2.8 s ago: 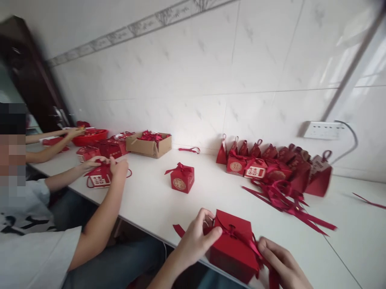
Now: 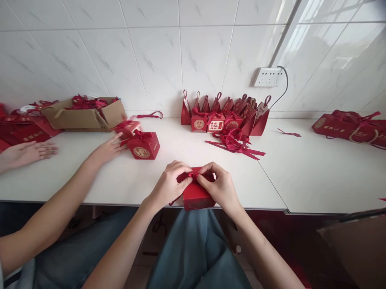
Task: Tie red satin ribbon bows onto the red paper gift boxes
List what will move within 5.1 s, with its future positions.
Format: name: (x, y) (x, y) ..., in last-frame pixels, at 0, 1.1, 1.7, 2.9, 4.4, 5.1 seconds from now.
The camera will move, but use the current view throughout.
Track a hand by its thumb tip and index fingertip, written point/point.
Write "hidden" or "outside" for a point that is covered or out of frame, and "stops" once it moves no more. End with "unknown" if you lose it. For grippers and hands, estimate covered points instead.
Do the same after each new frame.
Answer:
red satin ribbon: (195, 175) (202, 175) (201, 179) (202, 181) (197, 178) (206, 177)
left hand: (190, 175)/(192, 178) (200, 173)/(199, 174) (199, 172)/(195, 175) (189, 185)/(191, 188) (189, 189)/(197, 186) (190, 190)/(206, 184)
right hand: (198, 174)/(201, 176) (206, 172)/(204, 174) (208, 180)/(206, 180) (224, 185)/(214, 181) (198, 170)/(201, 175) (217, 159)/(221, 165)

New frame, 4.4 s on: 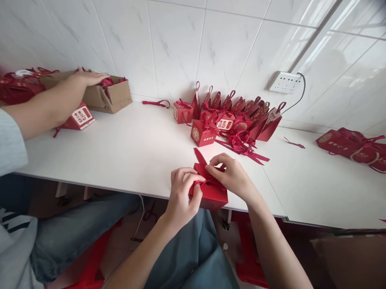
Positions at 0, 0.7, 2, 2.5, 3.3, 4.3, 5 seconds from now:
red paper gift box: (210, 188) (211, 188) (208, 188) (211, 188) (203, 177) stops
red satin ribbon: (204, 174) (213, 174) (208, 177) (211, 179) (203, 165) (206, 171) (206, 173)
left hand: (195, 184)/(204, 182) (196, 185)/(212, 181) (195, 175)/(188, 186) (209, 194)/(196, 179) (197, 171)/(200, 162) (203, 168)/(212, 167) (204, 167)/(212, 167)
right hand: (205, 166)/(208, 171) (228, 158)/(230, 164) (225, 178)/(233, 191) (235, 174)/(226, 176) (217, 176)/(216, 185) (223, 175)/(223, 177) (220, 195)/(221, 187)

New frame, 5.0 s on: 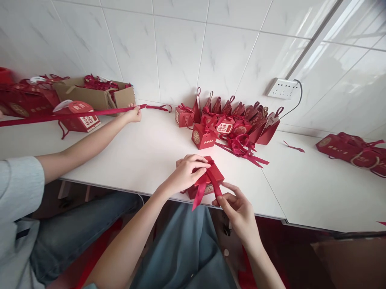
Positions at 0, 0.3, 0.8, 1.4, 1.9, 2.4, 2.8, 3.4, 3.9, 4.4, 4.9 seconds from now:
red paper gift box: (205, 179) (204, 178) (202, 179) (202, 179) (204, 181) (212, 183) (221, 191) (225, 196) (206, 206) (201, 179) (203, 175)
red satin ribbon: (206, 173) (203, 176) (202, 169) (202, 173) (204, 173) (212, 184) (225, 197) (228, 203) (208, 208) (207, 169) (209, 165)
left hand: (204, 168)/(212, 168) (204, 168)/(212, 168) (186, 162)/(182, 169) (188, 166)/(183, 178) (192, 165)/(185, 177) (195, 176)/(191, 183) (229, 218)/(227, 230) (224, 224)/(217, 235) (181, 194)/(188, 161) (177, 167)/(186, 162) (181, 182)/(184, 179)
right hand: (219, 194)/(220, 187) (219, 206)/(219, 211) (228, 152)/(231, 167) (213, 161)/(219, 175) (221, 188)/(215, 161) (211, 199)/(229, 163) (217, 205)/(248, 169) (219, 211)/(255, 174) (205, 221)/(234, 175) (203, 188)/(216, 162) (206, 181)/(219, 161)

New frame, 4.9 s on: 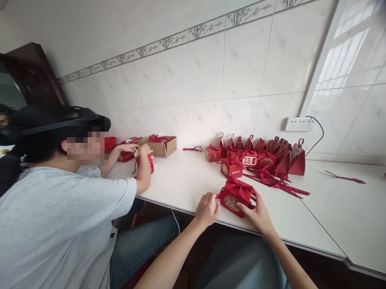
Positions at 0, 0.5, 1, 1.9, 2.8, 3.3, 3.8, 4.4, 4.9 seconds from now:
red paper gift box: (236, 197) (235, 198) (246, 200) (251, 200) (257, 204) hidden hidden (227, 197) (235, 201)
red satin ribbon: (240, 189) (240, 189) (253, 192) (257, 193) (260, 196) hidden hidden (228, 198) (239, 203)
left hand: (218, 202)/(219, 200) (216, 202)/(218, 196) (216, 202)/(219, 196) (215, 203)/(219, 199) (217, 204)/(220, 202) (214, 203)/(219, 202) (210, 191)/(214, 192) (219, 196)/(217, 198) (237, 210)/(237, 210)
right hand: (238, 201)/(249, 186) (239, 201)/(247, 186) (249, 204)/(259, 192) (252, 203)/(264, 193) (257, 207)/(263, 199) unknown

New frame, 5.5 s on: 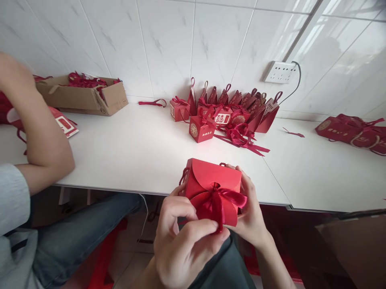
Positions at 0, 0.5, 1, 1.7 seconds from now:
left hand: (216, 223)/(216, 225) (193, 200)/(192, 208) (225, 223)/(225, 230) (224, 223)/(223, 230)

